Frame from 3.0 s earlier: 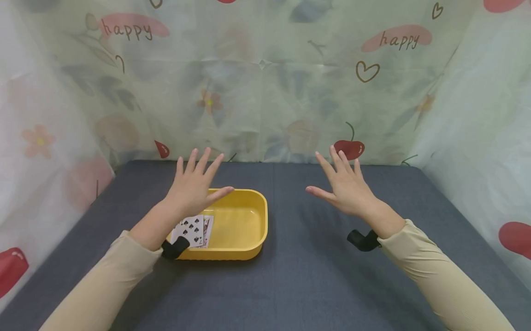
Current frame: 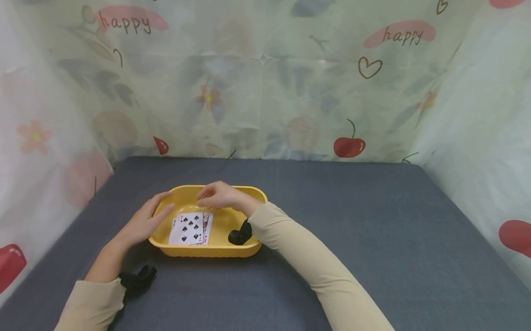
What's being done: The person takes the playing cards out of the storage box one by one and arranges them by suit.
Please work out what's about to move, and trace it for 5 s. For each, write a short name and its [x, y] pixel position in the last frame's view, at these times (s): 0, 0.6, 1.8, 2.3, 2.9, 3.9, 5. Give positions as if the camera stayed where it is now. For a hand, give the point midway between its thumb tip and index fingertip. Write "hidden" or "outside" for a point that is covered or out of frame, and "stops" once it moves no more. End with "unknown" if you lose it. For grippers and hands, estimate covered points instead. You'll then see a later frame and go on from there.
seven of spades playing card: [190, 228] [190, 228] [188, 229] [197, 220] [225, 195] [287, 177] [284, 182]
right hand: [200, 200] [201, 212] [205, 219] [208, 203] [233, 180] [295, 167] [292, 175]

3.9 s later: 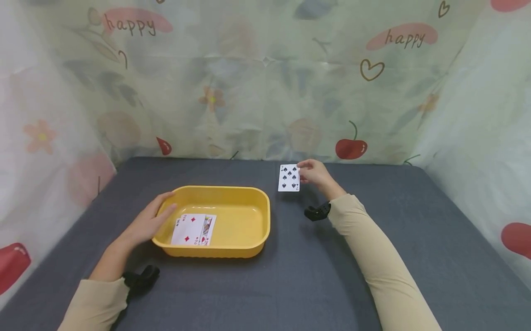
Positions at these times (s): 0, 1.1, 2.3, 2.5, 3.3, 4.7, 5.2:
right hand: [297, 168] [294, 176] [285, 167] [264, 167] [208, 193] [202, 219] [204, 220]

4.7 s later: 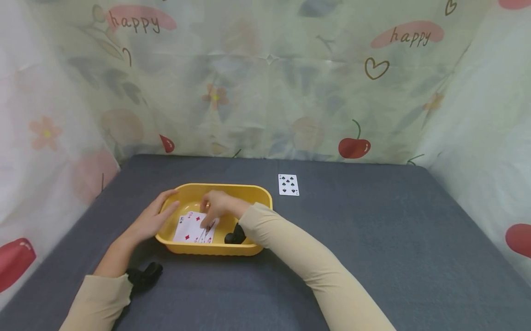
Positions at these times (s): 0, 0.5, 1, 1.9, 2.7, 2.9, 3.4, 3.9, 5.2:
two of diamonds playing card: [192, 228] [194, 229] [188, 223] [229, 193] [274, 182] [284, 179] [306, 176] [318, 180] [312, 185]
right hand: [205, 216] [207, 218] [206, 215] [237, 184] [279, 171] [290, 169] [310, 170] [319, 175] [318, 176]

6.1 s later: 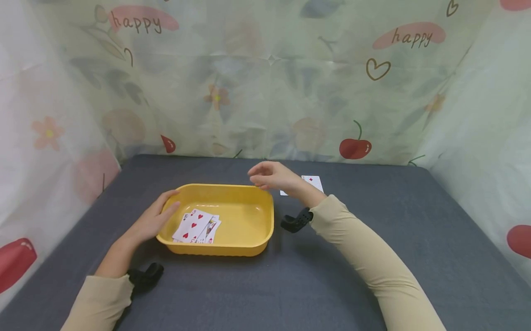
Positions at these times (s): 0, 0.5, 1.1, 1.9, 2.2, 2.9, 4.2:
three of hearts playing card: [193, 225] [193, 225] [193, 225] [193, 225] [193, 226] [196, 228] [215, 205]
right hand: [251, 177] [220, 188] [207, 199] [203, 213] [203, 215] [202, 217] [219, 191]

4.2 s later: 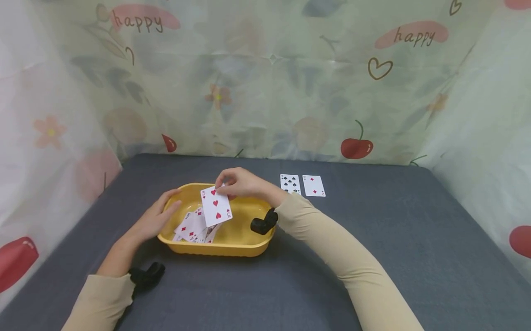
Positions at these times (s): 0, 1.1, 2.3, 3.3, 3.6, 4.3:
three of hearts playing card: [216, 204] [282, 184] [340, 184] stops
right hand: [220, 190] [280, 177] [341, 177] [342, 179] [341, 178] [277, 170]

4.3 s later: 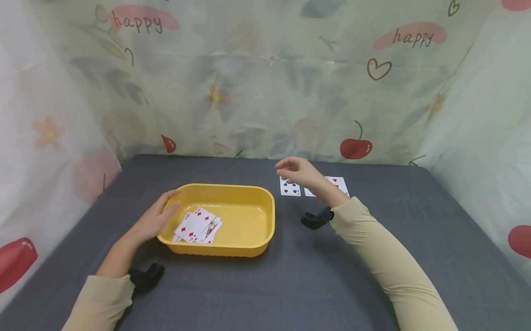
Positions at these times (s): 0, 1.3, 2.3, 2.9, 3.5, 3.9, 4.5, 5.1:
four of diamonds playing card: [197, 223] [197, 223] [194, 226] [193, 224] [211, 210] [238, 195] [277, 188] [313, 195]
right hand: [277, 170] [211, 196] [202, 215] [206, 215] [218, 192] [244, 178] [283, 174] [316, 181]

